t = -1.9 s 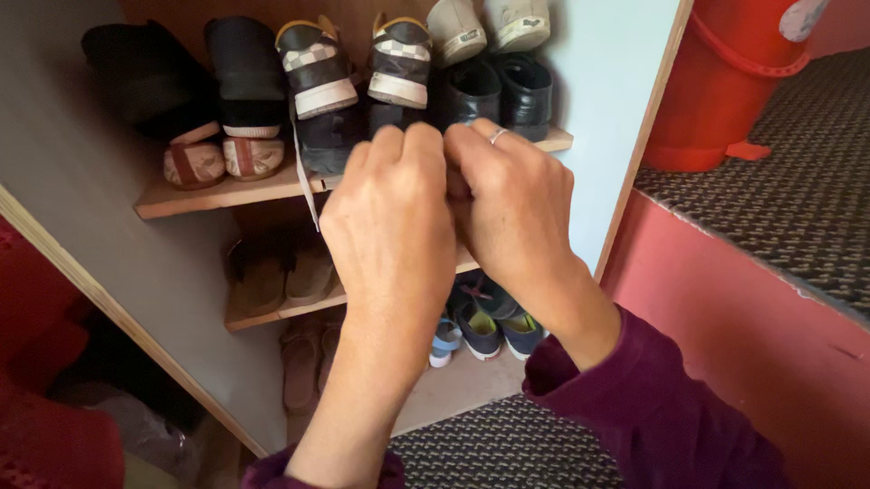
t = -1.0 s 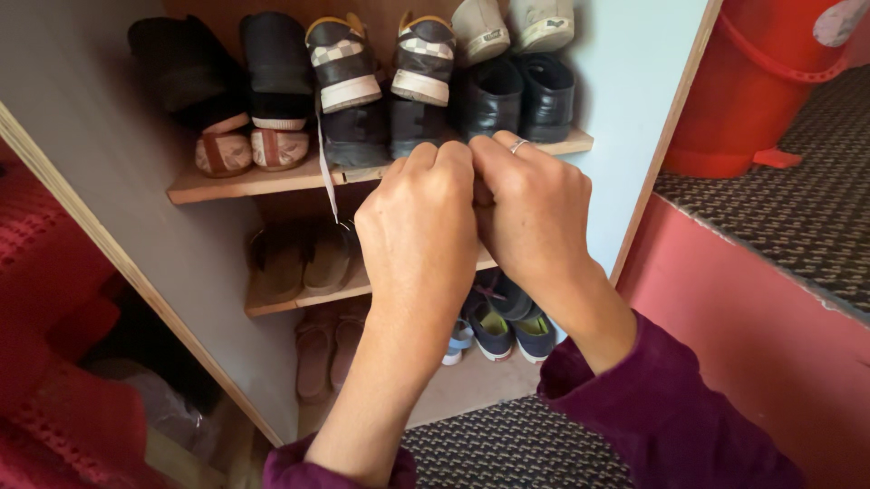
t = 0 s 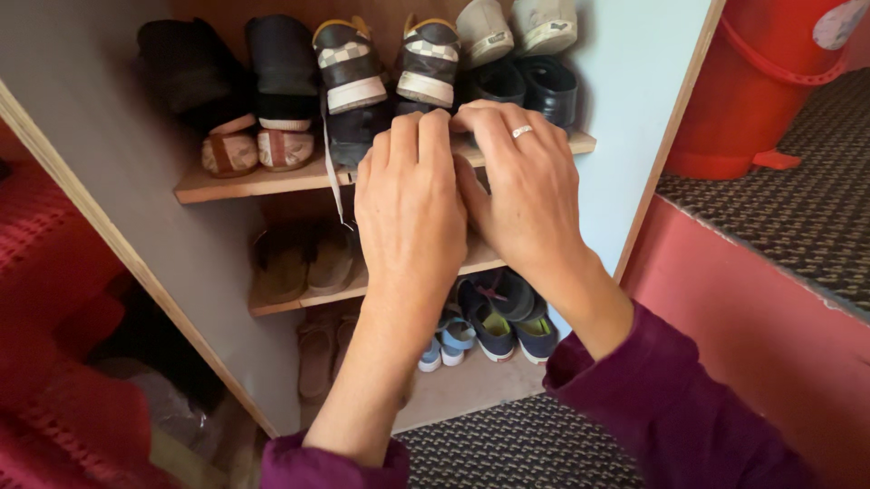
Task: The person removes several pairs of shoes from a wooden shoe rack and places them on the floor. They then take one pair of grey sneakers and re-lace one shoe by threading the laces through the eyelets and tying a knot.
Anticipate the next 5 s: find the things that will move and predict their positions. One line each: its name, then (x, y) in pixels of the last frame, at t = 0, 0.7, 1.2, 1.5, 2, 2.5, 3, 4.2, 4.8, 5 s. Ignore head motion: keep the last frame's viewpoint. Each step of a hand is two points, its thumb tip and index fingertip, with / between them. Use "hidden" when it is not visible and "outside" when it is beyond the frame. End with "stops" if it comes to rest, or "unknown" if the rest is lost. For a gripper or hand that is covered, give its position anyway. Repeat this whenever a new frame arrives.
navy canvas shoe with red lining: (193, 73) (193, 73) (193, 73) (193, 73) (180, 51) (45, 50) (27, 258) outside outside outside
navy canvas shoe with red lining: (283, 68) (283, 68) (283, 68) (283, 68) (238, 67) (144, 35) (208, 184) outside outside outside
left hand: (445, 164)/(443, 123) (372, 164)/(370, 145) (320, 104)/(315, 81) (205, 43)/outside (238, 99)/(199, 56) (227, 151)/(187, 132) (273, 307)/(257, 316) outside outside outside
right hand: (458, 158)/(461, 121) (401, 161)/(392, 137) (341, 104)/(338, 68) (264, 64)/outside (282, 76)/(268, 29) (251, 160)/(240, 108) (302, 295)/(312, 276) outside outside outside

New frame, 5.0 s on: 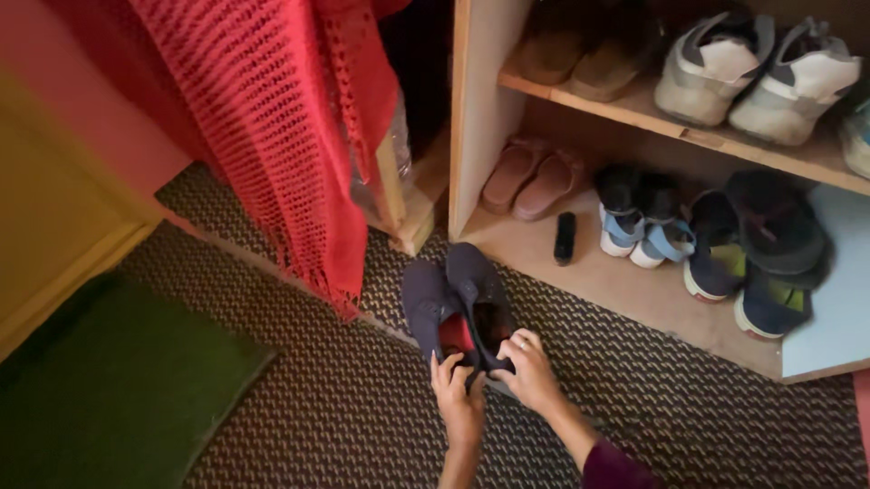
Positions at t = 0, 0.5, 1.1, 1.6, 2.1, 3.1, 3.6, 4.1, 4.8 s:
checkered sneaker with yellow collar: outside outside outside outside outside outside (214, 364) (303, 417) (337, 420)
checkered sneaker with yellow collar: outside outside outside outside outside outside (315, 261) (350, 371) (377, 381)
left hand: (480, 375)/(470, 369) (473, 363)/(457, 344) (657, 98)/(667, 82) outside outside (491, 172)/(496, 180) (314, 434)/(309, 454) (342, 453)/(332, 437) (369, 441)/(353, 431)
right hand: (493, 375)/(504, 359) (489, 364)/(489, 339) (665, 111)/(655, 92) outside outside (619, 136)/(669, 151) (384, 379)/(399, 376) (388, 414)/(381, 402) (410, 422)/(401, 420)

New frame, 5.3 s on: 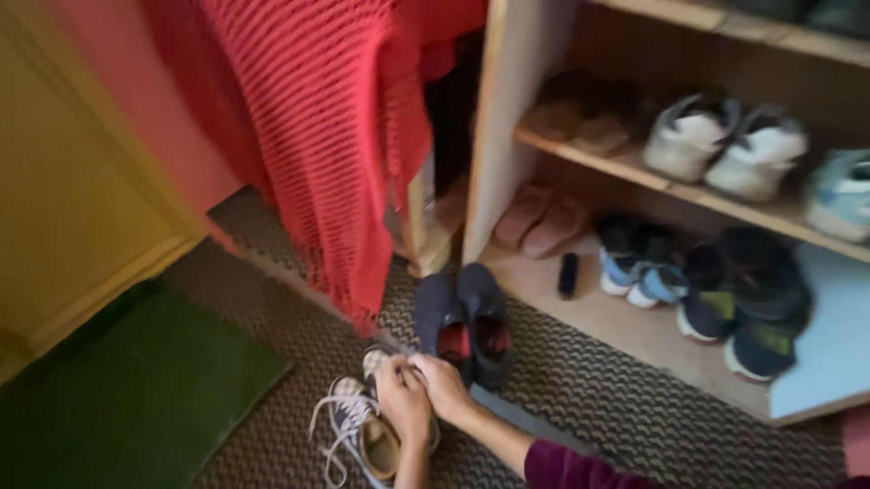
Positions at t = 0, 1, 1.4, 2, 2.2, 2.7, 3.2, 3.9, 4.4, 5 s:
beige canvas shoe: outside outside outside outside outside outside outside outside (383, 198) (240, 464)
beige canvas shoe: outside outside outside outside outside outside outside outside (456, 183) (296, 427)
left hand: (405, 365)/(403, 358) (797, 84)/(807, 61) (789, 15)/outside (787, 23)/outside (778, 20)/outside outside outside outside (449, 312)/(431, 295) outside
right hand: (411, 368)/(407, 366) (789, 103)/(796, 91) (817, 12)/outside (813, 23)/outside (811, 22)/outside outside outside outside (475, 287)/(499, 262) (307, 480)/(313, 459)

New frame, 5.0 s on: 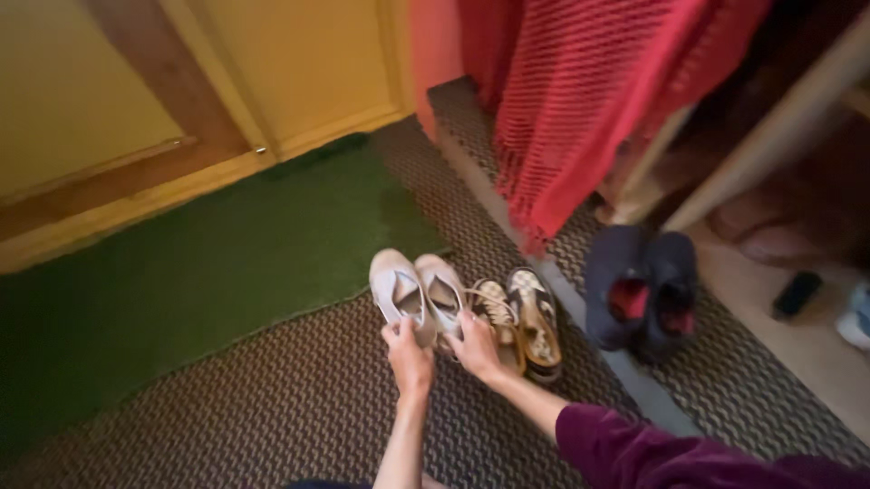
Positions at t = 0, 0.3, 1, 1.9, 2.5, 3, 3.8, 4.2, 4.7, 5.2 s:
beige canvas shoe: (400, 295) (382, 321) (394, 353) stops
beige canvas shoe: (442, 292) (422, 319) (427, 330) stops
grey and white sneaker, unlaced: outside outside outside outside outside outside outside (620, 361) (537, 474) (527, 482)
grey and white sneaker, laced: outside outside outside outside outside outside outside (689, 360) (593, 457) (577, 476)
left hand: (426, 343)/(414, 322) (402, 359)/(392, 338) (464, 319)/(464, 318) outside outside outside outside (604, 454)/(600, 443) outside outside
right hand: (445, 334)/(455, 321) (424, 349)/(433, 338) (459, 317)/(457, 310) outside outside outside outside (641, 462)/(670, 433) outside outside

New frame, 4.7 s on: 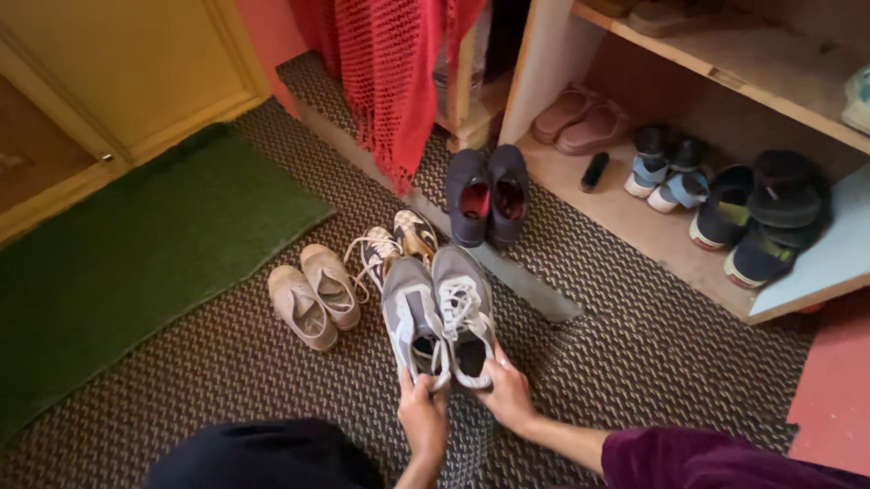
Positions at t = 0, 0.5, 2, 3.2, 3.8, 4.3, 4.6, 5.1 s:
grey and white sneaker, unlaced: (415, 323) (424, 351) (409, 277) stops
grey and white sneaker, laced: (465, 312) (466, 339) (436, 258) stops
light teal and white sneaker: (858, 99) (858, 99) (858, 99) (858, 99) (858, 99) outside outside (714, 46)
light teal and white sneaker: outside outside outside outside outside outside outside (753, 76)
left hand: (444, 385)/(435, 384) (454, 394)/(446, 395) (466, 276)/(447, 256) (573, 168)/(568, 152) outside outside outside (711, 118)/(717, 104)
right hand: (470, 389)/(482, 375) (474, 397)/(481, 376) (466, 264)/(486, 246) (573, 170)/(567, 165) outside outside outside (735, 130)/(772, 116)

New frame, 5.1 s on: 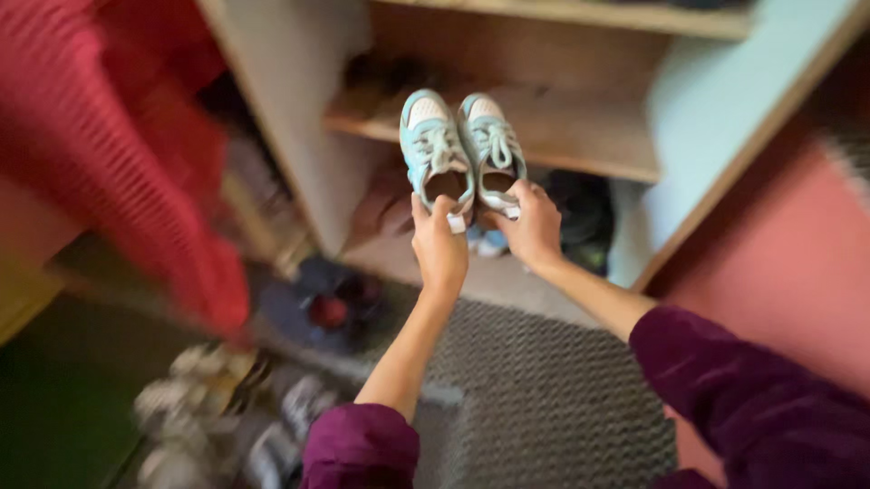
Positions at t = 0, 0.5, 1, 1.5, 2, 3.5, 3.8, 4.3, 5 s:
light teal and white sneaker: (435, 152) (356, 318) (411, 329) stops
light teal and white sneaker: (492, 152) (417, 315) (464, 327) (459, 351) stops
black leather lace-up shoe: outside outside outside outside outside outside outside (577, 100) (518, 163)
black leather lace-up shoe: outside outside outside outside outside outside outside (683, 115) (585, 176)
left hand: (458, 215)/(453, 205) (363, 366)/(361, 357) (417, 371)/(413, 357) (428, 318)/(422, 317) (579, 55)/(578, 40) (638, 29)/outside (617, 68)/(600, 55) (556, 238)/(536, 230) (526, 237)/(504, 224)
right hand: (487, 213)/(507, 194) (390, 368)/(410, 358) (441, 364)/(454, 353) (429, 307)/(434, 291) (588, 44)/(588, 30) (668, 28)/(708, 14) (641, 77)/(678, 80) (583, 224)/(612, 231) (549, 232)/(573, 235)

